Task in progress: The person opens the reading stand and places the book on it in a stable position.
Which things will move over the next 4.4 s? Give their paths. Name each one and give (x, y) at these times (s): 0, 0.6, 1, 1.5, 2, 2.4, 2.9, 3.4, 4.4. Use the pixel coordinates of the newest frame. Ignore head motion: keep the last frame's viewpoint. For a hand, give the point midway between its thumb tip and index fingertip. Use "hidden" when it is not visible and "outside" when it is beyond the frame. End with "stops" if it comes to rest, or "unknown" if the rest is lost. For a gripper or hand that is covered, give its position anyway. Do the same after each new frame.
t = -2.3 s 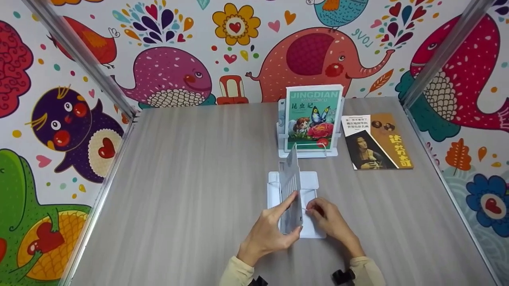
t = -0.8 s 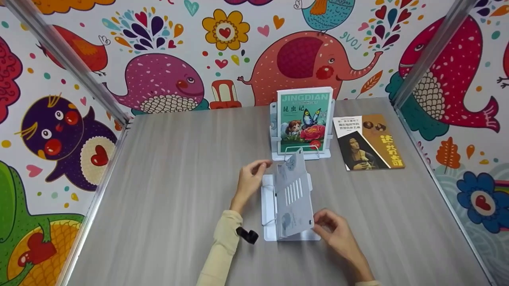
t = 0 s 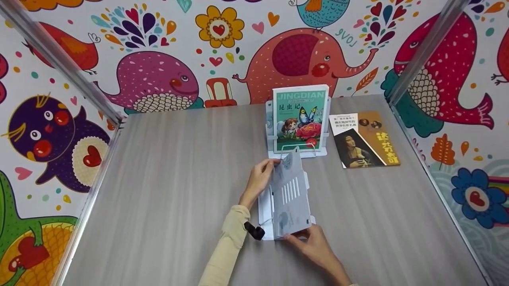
pale blue metal reading stand: (288, 197) (287, 197) (283, 195) (281, 188) (281, 182) stops
left hand: (276, 165) (269, 167) (256, 175) (248, 184) (247, 186) (248, 183) (294, 180) (352, 192) (354, 175)
right hand: (285, 232) (292, 231) (308, 223) (316, 200) (316, 185) (315, 179) (353, 169) (392, 169) (398, 169)

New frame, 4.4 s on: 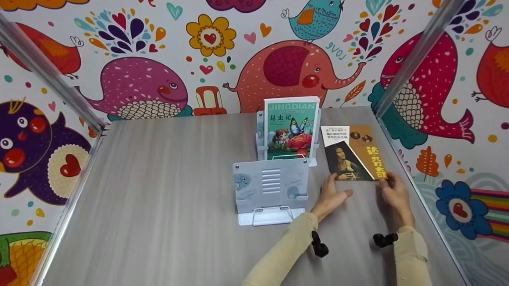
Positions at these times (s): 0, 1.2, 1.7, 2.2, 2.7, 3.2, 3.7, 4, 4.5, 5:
ochre and white book with portrait cover: (354, 153) (389, 185) (363, 166) (315, 156) (284, 155) (279, 165) (274, 174) (273, 180) stops
left hand: (344, 186) (343, 208) (311, 191) (270, 183) (247, 183) (244, 189) (242, 195) (241, 197) (241, 198) (235, 213)
right hand: (386, 181) (396, 209) (375, 190) (339, 178) (313, 173) (308, 180) (304, 186) (304, 190) (306, 193) (306, 207)

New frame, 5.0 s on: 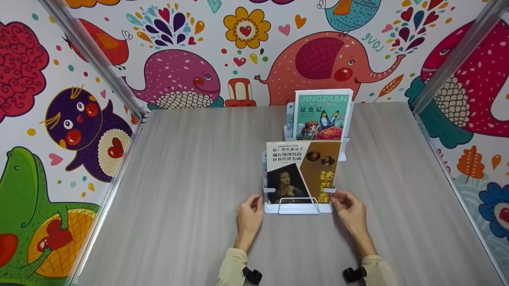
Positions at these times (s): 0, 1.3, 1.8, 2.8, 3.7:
pale blue metal reading stand: (299, 184) (277, 179) (259, 177) (249, 153) (249, 138)
ochre and white book with portrait cover: (301, 173) (277, 170) (257, 168) (247, 145) (248, 130)
left hand: (261, 200) (242, 199) (226, 198) (223, 179) (226, 165)
right hand: (332, 200) (308, 201) (291, 198) (276, 179) (274, 165)

